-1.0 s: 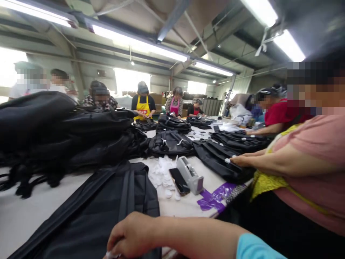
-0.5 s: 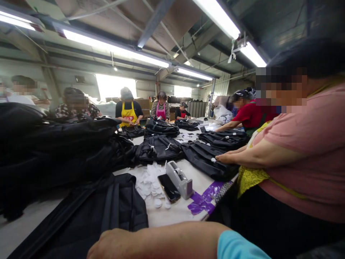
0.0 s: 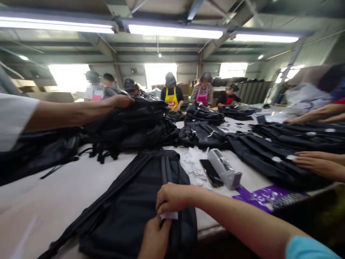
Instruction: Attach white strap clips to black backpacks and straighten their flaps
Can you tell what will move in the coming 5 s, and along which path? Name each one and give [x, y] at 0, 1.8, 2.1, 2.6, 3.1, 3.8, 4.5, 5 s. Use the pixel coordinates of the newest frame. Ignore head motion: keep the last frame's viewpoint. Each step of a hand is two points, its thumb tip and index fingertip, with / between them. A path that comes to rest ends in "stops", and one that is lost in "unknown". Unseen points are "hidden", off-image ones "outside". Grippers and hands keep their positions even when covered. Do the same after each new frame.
black backpack: [143, 203] [145, 202] [148, 202] [148, 200] [147, 197] [146, 202] stops
white strap clip: [169, 215] [160, 209] [158, 214] [159, 213] [161, 212] [156, 216] [167, 214] [168, 211]
right hand: [157, 215]/[156, 215] [174, 205]/[175, 214] [170, 209]/[174, 222] unknown

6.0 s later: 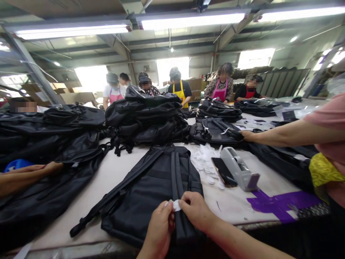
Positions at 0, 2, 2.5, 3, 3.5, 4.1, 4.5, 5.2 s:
black backpack: [156, 194] [162, 191] [172, 166] [170, 191] [165, 199] [156, 211] [165, 208] [156, 212]
white strap clip: [177, 205] [188, 195] stops
right hand: [181, 201]/[183, 209] [215, 191]/[211, 187] [219, 194]/[214, 189] [186, 218]/[185, 225] [150, 199]/[146, 201] [138, 176]/[141, 172] [142, 182]/[147, 187] [118, 193]/[132, 197]

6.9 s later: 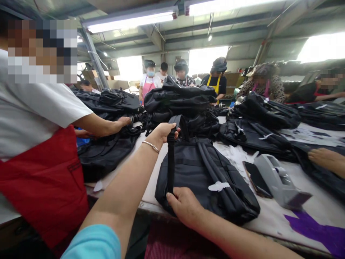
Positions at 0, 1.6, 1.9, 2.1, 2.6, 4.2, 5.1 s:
right hand: [169, 195]/[172, 207] [166, 175]/[165, 180] [170, 165]/[174, 171] [173, 162]/[177, 170] [177, 171]/[177, 170] [176, 182]/[171, 179] unknown

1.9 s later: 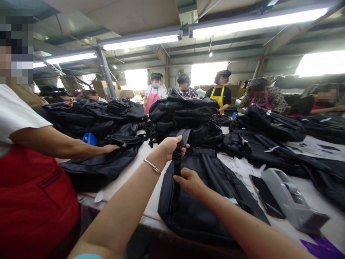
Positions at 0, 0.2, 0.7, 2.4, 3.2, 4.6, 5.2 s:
right hand: [175, 176]/[179, 183] [178, 173]/[182, 181] [182, 182]/[182, 182] [181, 195]/[176, 191] unknown

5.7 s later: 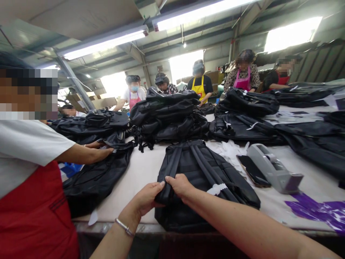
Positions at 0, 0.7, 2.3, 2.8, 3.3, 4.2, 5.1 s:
black backpack: [199, 186] [198, 186] hidden hidden [197, 177] [198, 185] [197, 186]
white strap clip: hidden hidden hidden [247, 145] [244, 148] [196, 191] [186, 192]
left hand: [167, 181]/[169, 189] [170, 175]/[173, 183] unknown
right hand: [167, 178]/[168, 184] [183, 180]/[180, 184] [227, 155]/[225, 152] [233, 154]/[229, 153] [231, 147]/[230, 152] [195, 198]/[196, 198] [174, 188]/[176, 190]

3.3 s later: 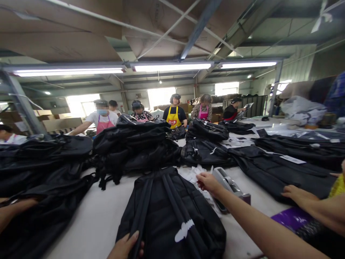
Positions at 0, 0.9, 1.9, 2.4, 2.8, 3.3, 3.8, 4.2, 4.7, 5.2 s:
black backpack: [167, 218] [168, 230] [165, 233] [166, 234] [166, 233] [163, 237] [160, 242] [163, 220] [161, 218] [162, 238]
white strap clip: [208, 176] [165, 240] [151, 247] [150, 254] [151, 257] [126, 232] [128, 231] [131, 226] [127, 224] [129, 232]
left hand: [143, 230]/[141, 239] [139, 232]/[140, 241] [134, 228]/[136, 238] [137, 229]/[137, 238] [136, 230]/[135, 241] [135, 227]/[137, 236] [139, 231]/[137, 238] [138, 229]/[139, 231] unknown
right hand: [197, 176]/[198, 181] [163, 252]/[164, 253] [137, 243]/[139, 246] [138, 235]/[135, 241] [137, 240]/[135, 245] [140, 232]/[140, 237] [138, 232]/[133, 232] [131, 227]/[133, 225] [128, 230]/[131, 226] [131, 230]/[128, 223]

